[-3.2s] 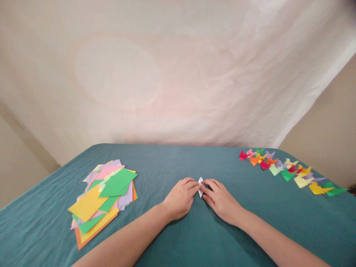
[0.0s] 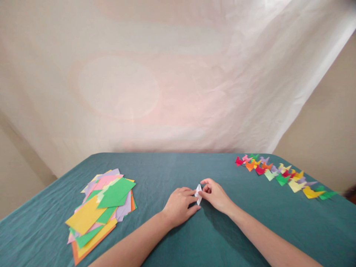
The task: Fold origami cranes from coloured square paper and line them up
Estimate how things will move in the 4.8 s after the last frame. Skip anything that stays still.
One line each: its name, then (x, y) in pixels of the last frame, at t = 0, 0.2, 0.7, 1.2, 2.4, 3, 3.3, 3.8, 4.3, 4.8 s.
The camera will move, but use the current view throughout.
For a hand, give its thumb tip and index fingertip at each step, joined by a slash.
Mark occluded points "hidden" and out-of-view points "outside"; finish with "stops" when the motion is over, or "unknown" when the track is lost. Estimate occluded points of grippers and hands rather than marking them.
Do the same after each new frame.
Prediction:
white origami paper crane: (199, 194) (198, 192) (197, 187) (198, 187) (201, 190) (202, 196) (197, 184) (196, 184) (195, 183) (195, 186)
left hand: (200, 209)/(201, 204) (199, 201)/(198, 194) (198, 190)/(193, 181) (200, 190)/(197, 189) (200, 190)/(199, 196) (202, 194)/(199, 202) (196, 183)/(197, 190) stops
right hand: (200, 193)/(201, 185) (201, 189)/(201, 183) (199, 188)/(198, 187) (200, 186)/(202, 193) (201, 186)/(202, 192) (202, 184)/(202, 191) (198, 187)/(197, 186) (195, 190)/(197, 199) (195, 191)/(198, 199) (202, 180)/(199, 189)

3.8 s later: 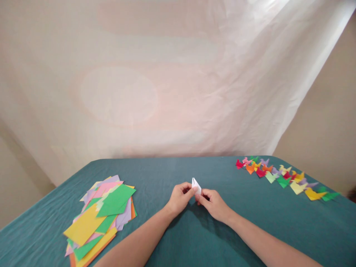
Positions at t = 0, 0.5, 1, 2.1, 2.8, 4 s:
white origami paper crane: (196, 188) (195, 187) (196, 191) (198, 199) (195, 196) (195, 195)
left hand: (197, 188)/(198, 193) (196, 187)/(196, 193) (196, 187)/(196, 194) (200, 194)/(199, 201) (198, 190)/(198, 197) (199, 190)/(201, 196)
right hand: (196, 195)/(198, 204) (196, 196)/(200, 205) (203, 185)/(200, 194) (201, 192)/(199, 189) (202, 191)/(199, 189) (202, 192)/(199, 193)

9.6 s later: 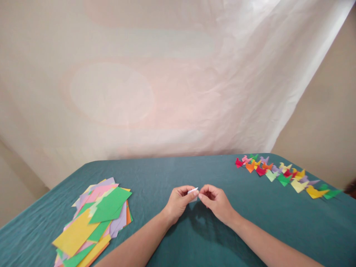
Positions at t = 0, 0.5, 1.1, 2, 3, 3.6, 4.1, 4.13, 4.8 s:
white origami paper crane: (194, 193) (194, 193) (193, 195) (195, 194) (196, 195) (195, 194) (198, 192) (198, 192) (199, 198)
left hand: (199, 193)/(200, 196) (200, 194)/(199, 194) (198, 192)/(199, 196) (200, 194)/(200, 191) (200, 195)/(197, 192) (199, 193)/(196, 190) (198, 193)/(195, 184) (198, 193)/(195, 184) (195, 199)/(203, 197)
right hand: (200, 195)/(202, 198) (201, 196)/(202, 198) (201, 196)/(201, 200) (203, 192)/(202, 196) (206, 186)/(203, 193) (200, 191)/(201, 197) (201, 189)/(202, 195) (202, 189)/(202, 195) (202, 192)/(203, 197)

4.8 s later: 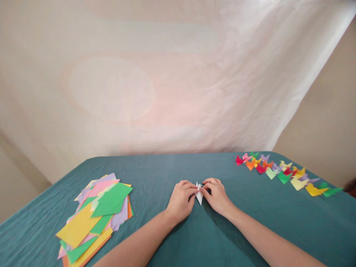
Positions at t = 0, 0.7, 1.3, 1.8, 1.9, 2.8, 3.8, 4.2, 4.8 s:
left hand: (195, 195)/(202, 193) (191, 200)/(203, 199) (184, 197)/(196, 195) (186, 198)/(197, 196) (186, 199)/(197, 197) (187, 199)/(197, 197) (196, 201)/(202, 199) (198, 200)/(201, 198) (198, 199)/(200, 199)
right hand: (202, 188)/(203, 193) (201, 192)/(204, 193) (200, 193)/(205, 191) (200, 197)/(205, 190) (200, 198)/(205, 190) (201, 205)/(206, 194) (202, 202)/(206, 194) (208, 198)/(204, 193) (206, 199)/(202, 195)

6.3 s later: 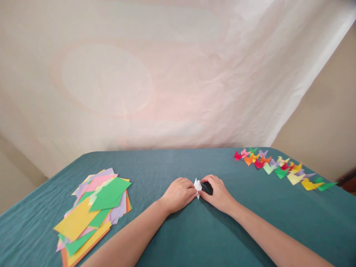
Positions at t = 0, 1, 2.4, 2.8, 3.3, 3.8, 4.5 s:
left hand: (198, 194)/(197, 194) (198, 186)/(193, 181) (205, 181)/(202, 182) stops
right hand: (201, 192)/(201, 184) (202, 192)/(200, 180) (210, 180)/(207, 181) (210, 181)/(209, 180) (209, 182)/(208, 182) stops

